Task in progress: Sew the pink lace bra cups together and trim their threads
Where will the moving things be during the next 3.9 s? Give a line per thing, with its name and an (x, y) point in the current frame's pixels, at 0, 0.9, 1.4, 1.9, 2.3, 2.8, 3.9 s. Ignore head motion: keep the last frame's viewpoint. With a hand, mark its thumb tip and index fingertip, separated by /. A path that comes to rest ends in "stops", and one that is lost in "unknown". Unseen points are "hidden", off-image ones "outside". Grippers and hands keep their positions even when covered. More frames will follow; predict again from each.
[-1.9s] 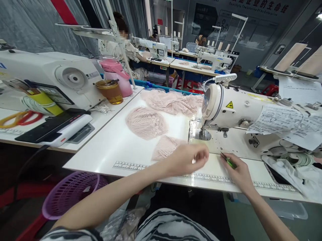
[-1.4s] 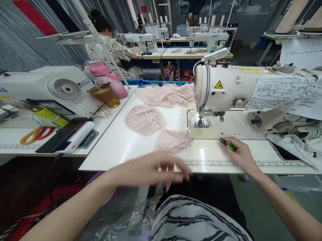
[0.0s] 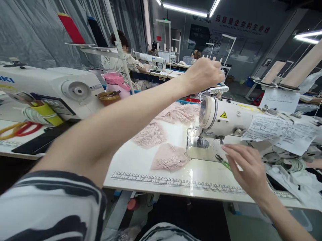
left hand: (193, 75)/(190, 84) (167, 117)/(169, 119) (176, 127)/(177, 129) (176, 135)/(178, 139) (180, 151)/(180, 153) (176, 142)/(178, 142) (181, 149)/(180, 154)
right hand: (208, 154)/(199, 146) (175, 84)/(188, 91) (169, 99)/(186, 100) (171, 128)/(166, 119) (186, 144)/(182, 144) (183, 143)/(183, 145) (207, 152)/(204, 153)

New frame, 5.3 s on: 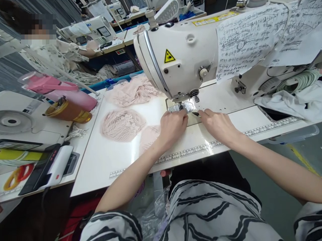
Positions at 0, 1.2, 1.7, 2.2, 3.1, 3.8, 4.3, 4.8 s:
green thread snips: (199, 114) (212, 102) hidden hidden (198, 110) (187, 118) (186, 114) (207, 103)
left hand: (162, 115)/(164, 120) (156, 111)/(159, 113) (157, 110)/(158, 112) (157, 111)/(158, 112) (162, 109)/(162, 112) (162, 109)/(162, 112) (162, 110)/(163, 113) (160, 109)/(161, 112)

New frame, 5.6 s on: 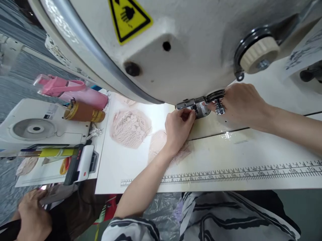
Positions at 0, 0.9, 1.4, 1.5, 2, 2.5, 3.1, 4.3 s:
left hand: (171, 111)/(173, 115) (171, 110)/(172, 115) (170, 110)/(173, 113) (170, 110)/(173, 113) (170, 110)/(173, 114) (170, 110)/(172, 113) (168, 113)/(169, 109) (169, 124)/(174, 118)

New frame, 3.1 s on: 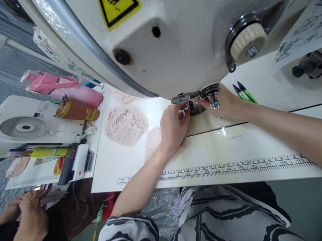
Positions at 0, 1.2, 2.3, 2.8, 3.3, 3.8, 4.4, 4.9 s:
left hand: (164, 110)/(165, 105) (165, 121)/(170, 114) (172, 118)/(170, 111) (169, 110)/(171, 114) (166, 110)/(168, 113) (165, 110)/(166, 113) (162, 109)/(164, 112) (165, 108)/(165, 105)
right hand: (179, 96)/(177, 99) (179, 88)/(182, 86) unknown

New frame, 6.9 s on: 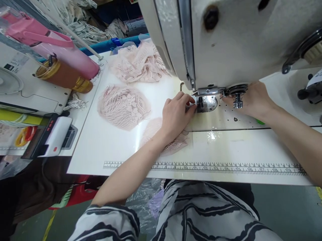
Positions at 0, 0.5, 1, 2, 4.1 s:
pink lace bra cup: (157, 133) (157, 133) (157, 133) (181, 136) (179, 121)
left hand: (172, 103)/(172, 103) (178, 106)/(178, 107) (157, 93)/(163, 91) (153, 166)/(156, 158) (183, 126)/(181, 107)
right hand: (205, 95)/(217, 98) (183, 107)/(180, 107) (202, 93)/(206, 100) (168, 124)/(162, 124) (187, 98)/(190, 102)

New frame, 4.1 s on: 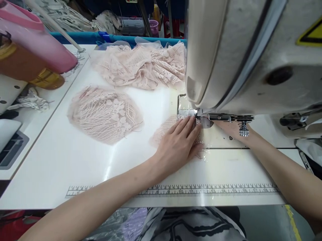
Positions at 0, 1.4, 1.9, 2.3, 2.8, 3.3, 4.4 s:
pink lace bra cup: (176, 137) (178, 135) (179, 135) (185, 138) (193, 135) (188, 133) (186, 136)
left hand: (181, 143)/(179, 123) (181, 142)/(179, 122) (181, 145)/(178, 125) (161, 159)/(162, 148) (158, 146)/(168, 141) (159, 146)/(160, 145) (165, 144)/(165, 154)

